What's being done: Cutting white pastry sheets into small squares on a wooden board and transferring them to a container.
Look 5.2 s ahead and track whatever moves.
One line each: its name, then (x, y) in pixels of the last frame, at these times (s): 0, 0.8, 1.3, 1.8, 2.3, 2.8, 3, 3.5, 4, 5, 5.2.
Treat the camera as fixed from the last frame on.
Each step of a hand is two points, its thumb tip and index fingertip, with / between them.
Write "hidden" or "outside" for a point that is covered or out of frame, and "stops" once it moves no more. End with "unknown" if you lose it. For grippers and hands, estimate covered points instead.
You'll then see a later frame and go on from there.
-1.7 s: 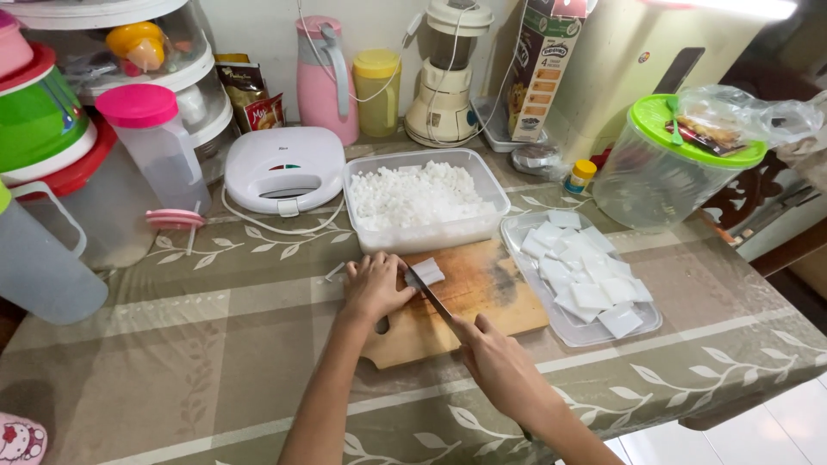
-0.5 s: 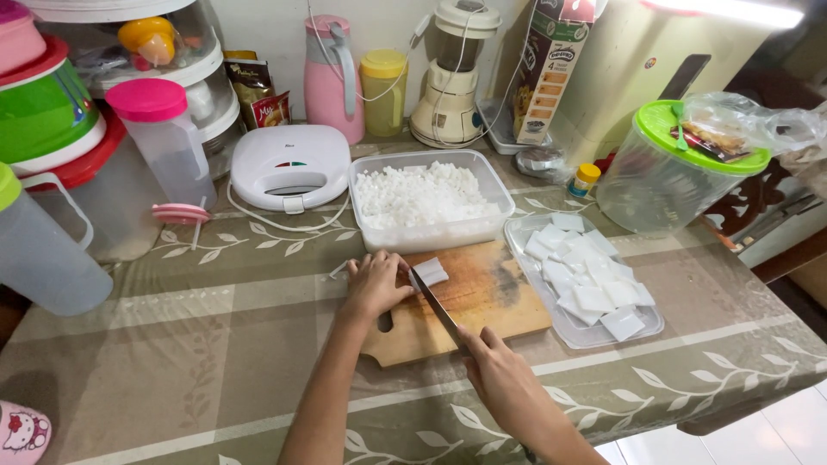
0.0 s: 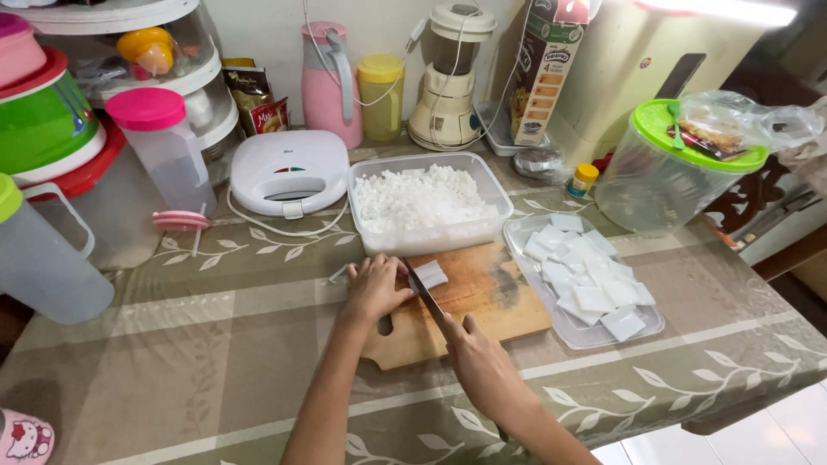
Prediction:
kitchen knife with dark handle: (451, 338) (497, 345) (462, 317) (455, 314) stops
left hand: (413, 291)/(403, 276) (416, 262)/(410, 257) (426, 297)/(413, 269) (430, 297)/(410, 270) (416, 283)/(408, 265) (416, 281)/(410, 265) (420, 277)/(418, 262) (414, 286)/(415, 269) (435, 283)/(421, 267) (434, 210)/(433, 207) (432, 211)/(431, 208)
right hand: (456, 342)/(444, 325) (512, 346)/(492, 334) (475, 304)/(467, 311) (453, 284)/(446, 260) (440, 292)/(428, 263) (431, 288)/(421, 266) (425, 285)/(420, 263) (434, 283)/(428, 268) (428, 288)/(422, 264) (452, 201)/(434, 188) (453, 214)/(443, 204)

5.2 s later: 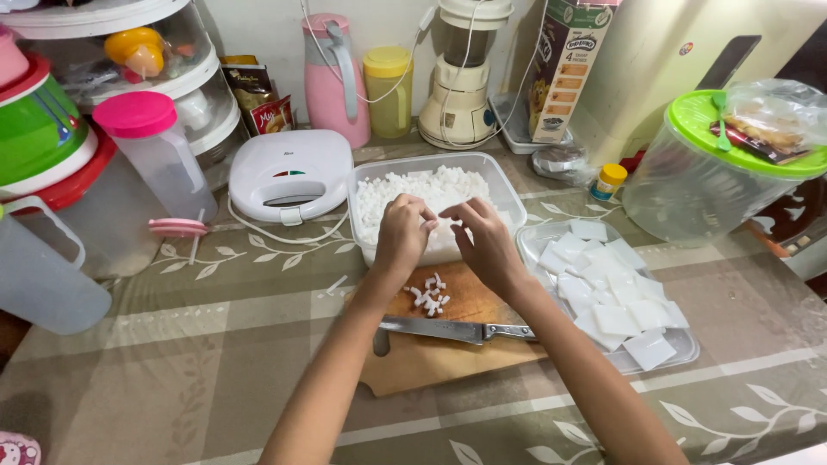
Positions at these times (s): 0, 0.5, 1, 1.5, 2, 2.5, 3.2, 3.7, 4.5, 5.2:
left hand: (434, 222)/(433, 218) (430, 280)/(430, 261) (414, 287)/(415, 276) (427, 319)/(412, 285) (427, 314)/(416, 285) (432, 313)/(430, 289) (444, 234)/(438, 199) (425, 220)/(422, 208) (409, 294)/(426, 272) (396, 323)/(403, 311)
right hand: (456, 227)/(444, 216) (441, 303)/(440, 301) (434, 283)/(430, 282) (447, 289)/(431, 288) (450, 298)/(435, 279) (436, 302)/(428, 278) (451, 222)/(446, 195) (441, 242)/(432, 237) (436, 300)/(424, 303) (438, 304)/(428, 298)

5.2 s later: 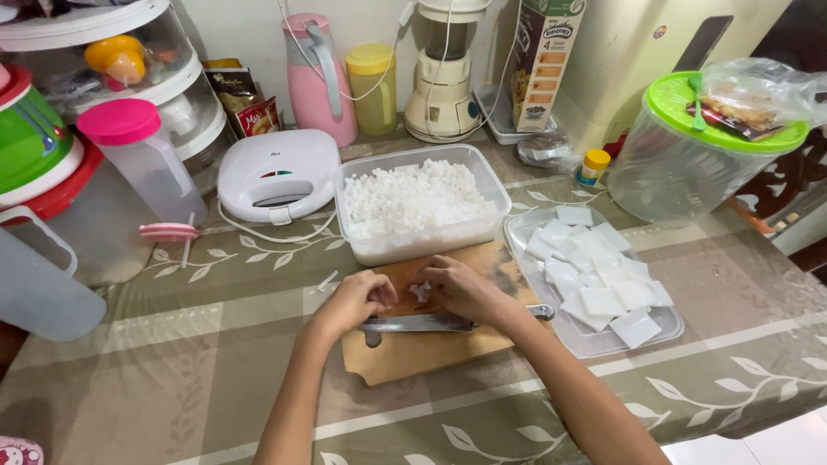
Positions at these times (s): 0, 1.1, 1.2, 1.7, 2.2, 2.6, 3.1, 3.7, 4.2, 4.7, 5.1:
left hand: (385, 312)/(391, 301) (417, 310)/(409, 276) (418, 309)/(408, 276) (408, 300)/(408, 281) (422, 297)/(411, 272) (434, 240)/(423, 211) (409, 207)/(405, 195) (402, 201)/(402, 195) (399, 203)/(403, 188) (413, 306)/(410, 270) (415, 297)/(417, 276)
right hand: (425, 291)/(414, 286) (424, 302)/(414, 276) (422, 301)/(413, 275) (422, 300)/(413, 279) (421, 298)/(411, 280) (430, 238)/(430, 213) (428, 229)/(420, 225) (403, 314)/(402, 290) (420, 278)/(407, 283) (428, 308)/(424, 291) (430, 295)/(425, 285)

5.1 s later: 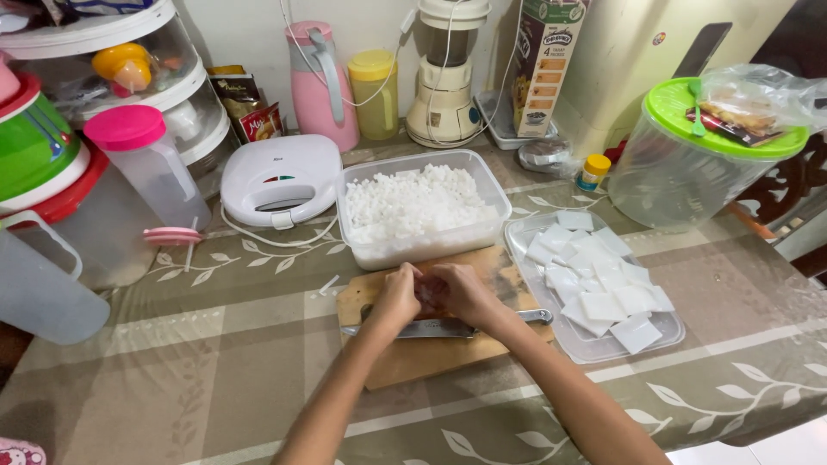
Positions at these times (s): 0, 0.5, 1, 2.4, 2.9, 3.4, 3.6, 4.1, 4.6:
bunch of cut white pastry pieces: (425, 294) (428, 293) (428, 211) hidden hidden hidden hidden hidden hidden
left hand: (416, 301)/(418, 280) (432, 308)/(424, 281) (422, 218)/(418, 185) unknown
right hand: (431, 299)/(426, 289) (430, 300)/(423, 283) (438, 207)/(429, 196) (436, 306)/(422, 314) (432, 317)/(431, 318) (441, 221)/(424, 228) (429, 198)/(422, 204) (452, 308)/(439, 313) (431, 224)/(426, 226)

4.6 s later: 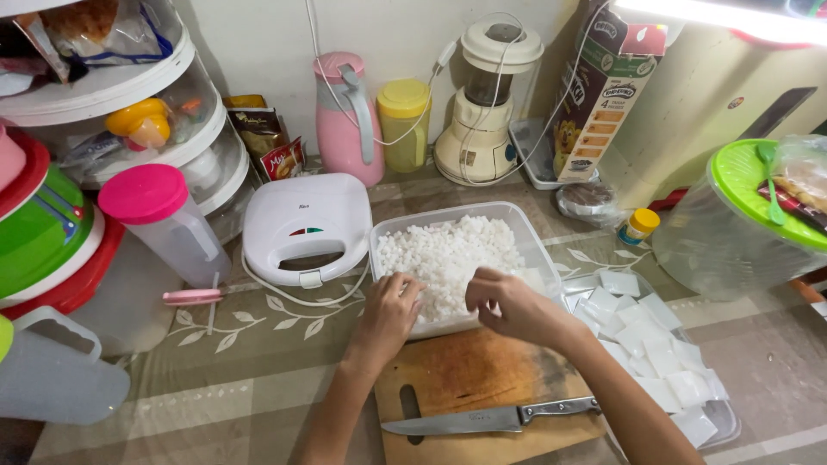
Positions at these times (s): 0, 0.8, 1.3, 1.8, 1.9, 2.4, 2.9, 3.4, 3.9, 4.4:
left hand: (424, 302)/(422, 293) (448, 309)/(432, 324) (443, 301)/(429, 287) (436, 298)/(430, 296) (436, 297)/(430, 295) (436, 297)/(432, 295) (424, 286)/(430, 273) (370, 273)/(394, 255) (368, 269)/(397, 260) (359, 266)/(393, 262)
right hand: (481, 313)/(476, 314) (447, 280)/(443, 301) (492, 284)/(494, 308) (475, 230)/(459, 243) (491, 248)/(488, 277) (490, 226)/(483, 246) (490, 243)/(490, 255) (412, 291)/(406, 312) (448, 300)/(452, 319) (398, 286)/(394, 301)

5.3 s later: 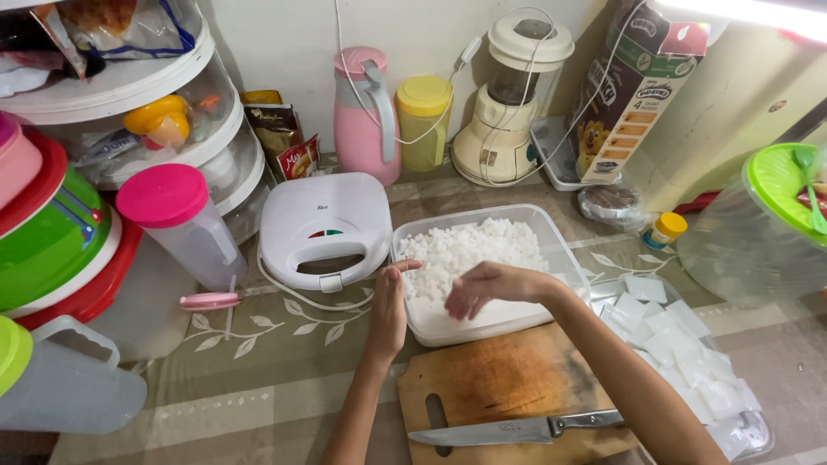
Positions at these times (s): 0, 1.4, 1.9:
right hand: (452, 287)/(448, 312) (474, 235)/(459, 245) (516, 237)/(508, 231)

